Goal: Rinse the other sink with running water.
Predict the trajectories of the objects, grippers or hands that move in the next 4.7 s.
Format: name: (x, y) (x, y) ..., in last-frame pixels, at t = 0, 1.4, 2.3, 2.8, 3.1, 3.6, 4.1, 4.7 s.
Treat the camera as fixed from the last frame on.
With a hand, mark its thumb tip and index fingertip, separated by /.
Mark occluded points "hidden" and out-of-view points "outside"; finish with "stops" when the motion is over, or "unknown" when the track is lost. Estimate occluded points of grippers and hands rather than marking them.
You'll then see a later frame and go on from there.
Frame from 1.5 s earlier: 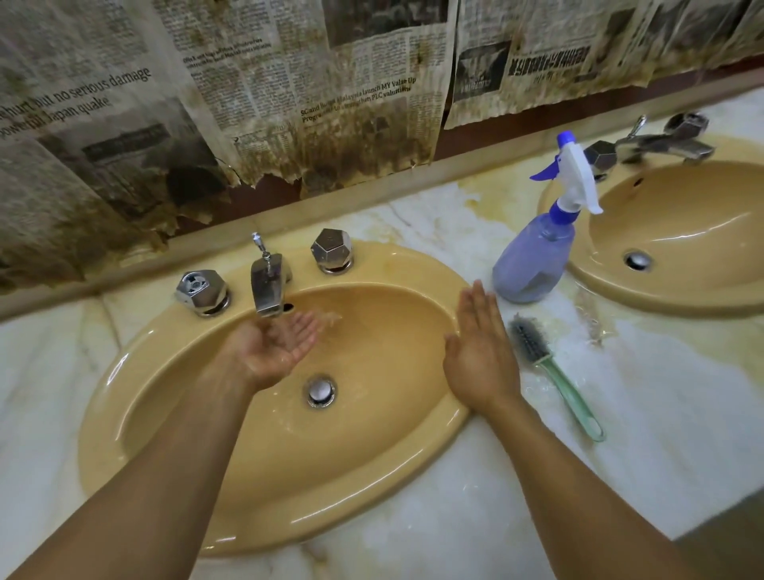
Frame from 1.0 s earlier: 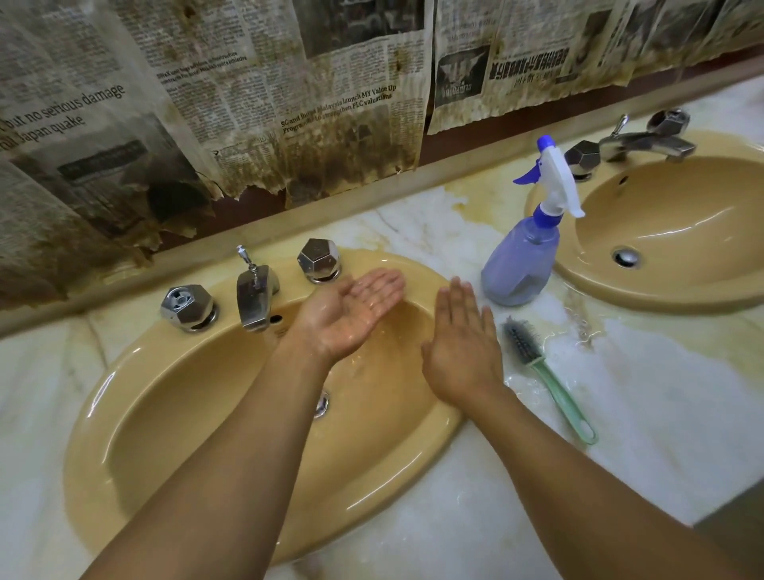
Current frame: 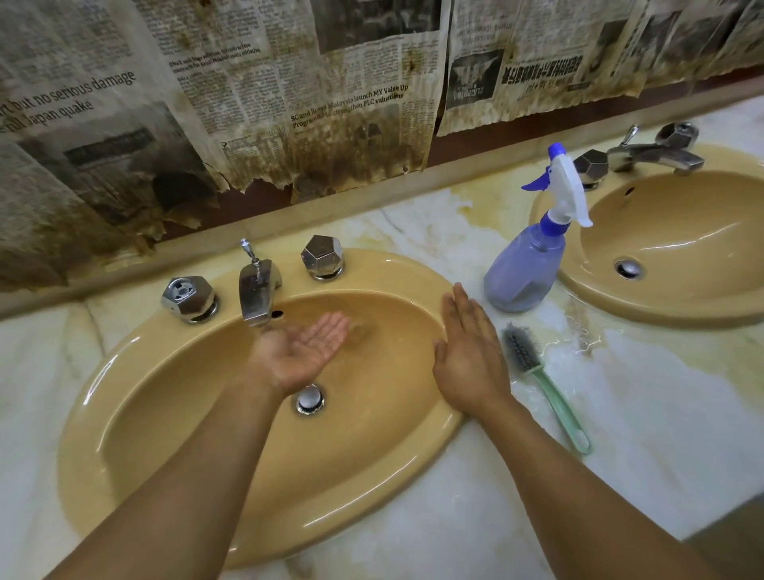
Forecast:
left hand: (306, 331)/(337, 324) (308, 281)/(338, 265) (235, 342)/(264, 338) (265, 338)/(282, 329) (275, 321)/(288, 314) (313, 317)/(307, 290) (232, 350)/(246, 342) (253, 319)/(286, 322)
right hand: (441, 335)/(452, 290) (411, 311)/(415, 265) (310, 320)/(280, 343) (278, 324)/(259, 327) (311, 274)/(292, 276) (348, 204)/(339, 225) (277, 324)/(266, 329) (321, 229)/(307, 251)

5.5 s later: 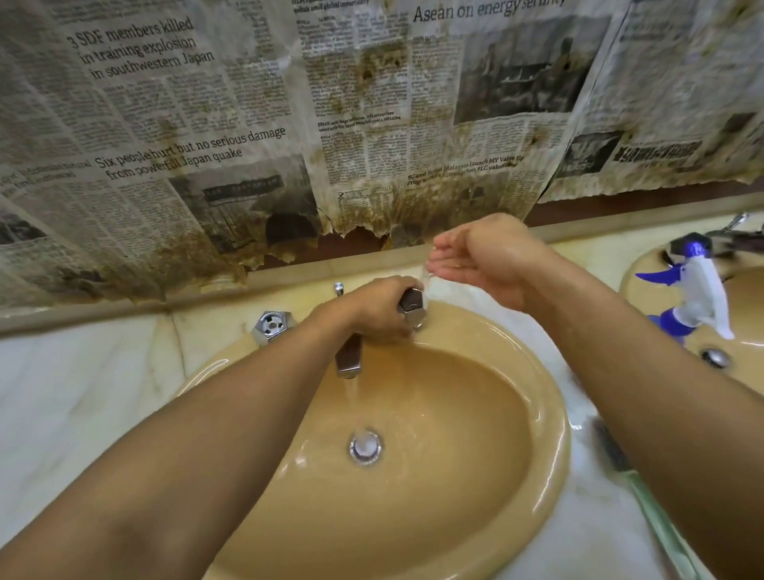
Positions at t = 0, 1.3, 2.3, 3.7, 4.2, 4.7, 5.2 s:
left hand: (414, 334)/(418, 296) (350, 315)/(379, 308) (303, 310)/(342, 307) (296, 447)/(312, 427) (328, 391)/(345, 385) (325, 406)/(340, 399) (213, 444)/(227, 383)
right hand: (455, 249)/(435, 251) (420, 325)/(407, 336) (381, 309)/(364, 315) (369, 377)/(348, 381) (375, 381)/(343, 395) (401, 320)/(389, 328) (403, 324)/(381, 297)

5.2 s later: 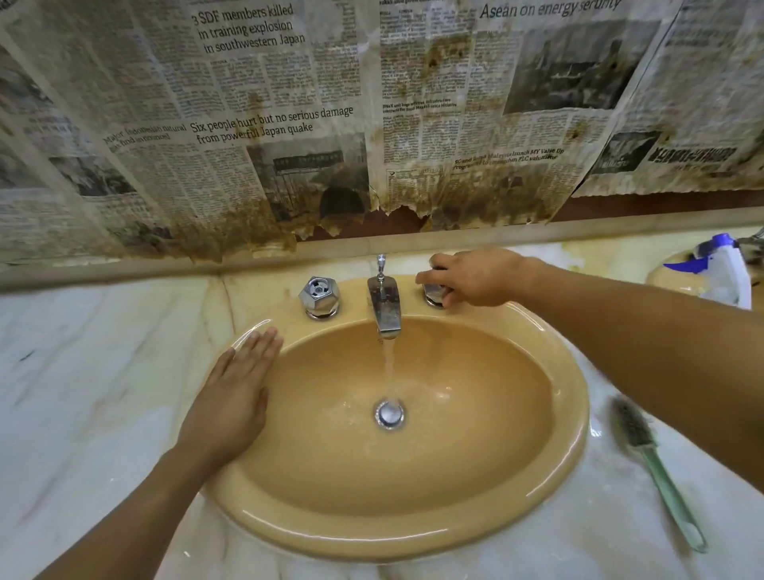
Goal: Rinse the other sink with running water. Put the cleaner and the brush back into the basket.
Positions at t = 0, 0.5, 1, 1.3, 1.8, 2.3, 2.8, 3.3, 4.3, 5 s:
purple spray bottle: (723, 277) (723, 277) (723, 277) (723, 277) (723, 277) (723, 277) (723, 277) (706, 346) outside outside
green-handled scrub brush: (652, 460) (652, 460) (652, 460) (652, 460) (652, 460) (652, 460) (622, 443) (609, 444) (754, 565) outside
left hand: (260, 391)/(274, 339) (255, 387)/(273, 337) (258, 387)/(273, 338) (269, 422)/(268, 370) (270, 480)/(280, 477) (402, 481)/(411, 482) (670, 361)/(622, 303) (699, 360)/(668, 322) outside/(656, 509) outside
right hand: (438, 298)/(418, 273) (425, 267)/(446, 267) (435, 327)/(457, 288) (438, 462)/(451, 462) (449, 482)/(459, 493) (594, 504)/(589, 468) (670, 464)/(689, 457) (674, 475)/(674, 479) outside outside

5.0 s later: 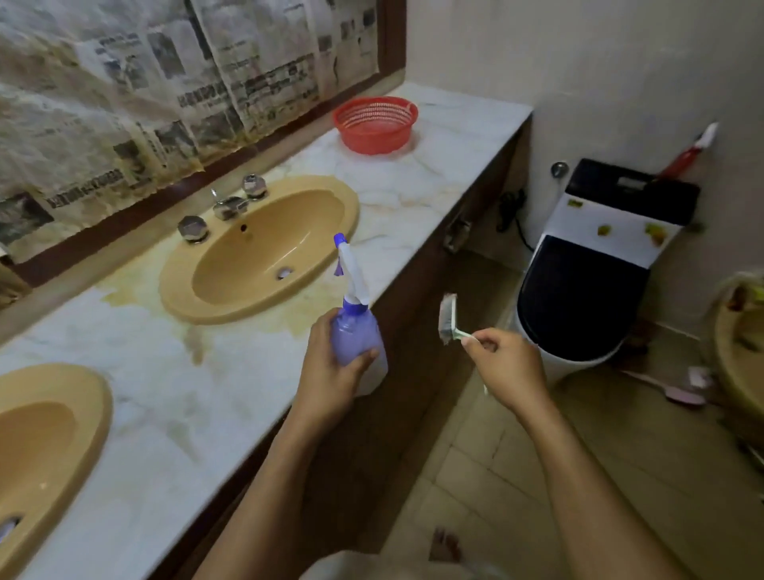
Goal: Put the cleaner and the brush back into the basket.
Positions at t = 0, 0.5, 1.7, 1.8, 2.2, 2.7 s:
purple spray bottle: (357, 341) (448, 253) (422, 92) (403, 85) (367, 97) (364, 121)
green-handled scrub brush: (455, 331) (518, 253) (447, 98) (429, 94) (384, 118) (386, 134)
left hand: (376, 347)/(346, 309) (468, 252)/(443, 224) (434, 89)/(418, 67) (414, 80)/(397, 61) (376, 94)/(362, 78) (370, 118)/(354, 104)
right hand: (470, 335)/(465, 342) (542, 247)/(539, 253) (469, 78)/(470, 90) (448, 75)/(451, 85) (392, 93)/(398, 101) (392, 115)/(388, 119)

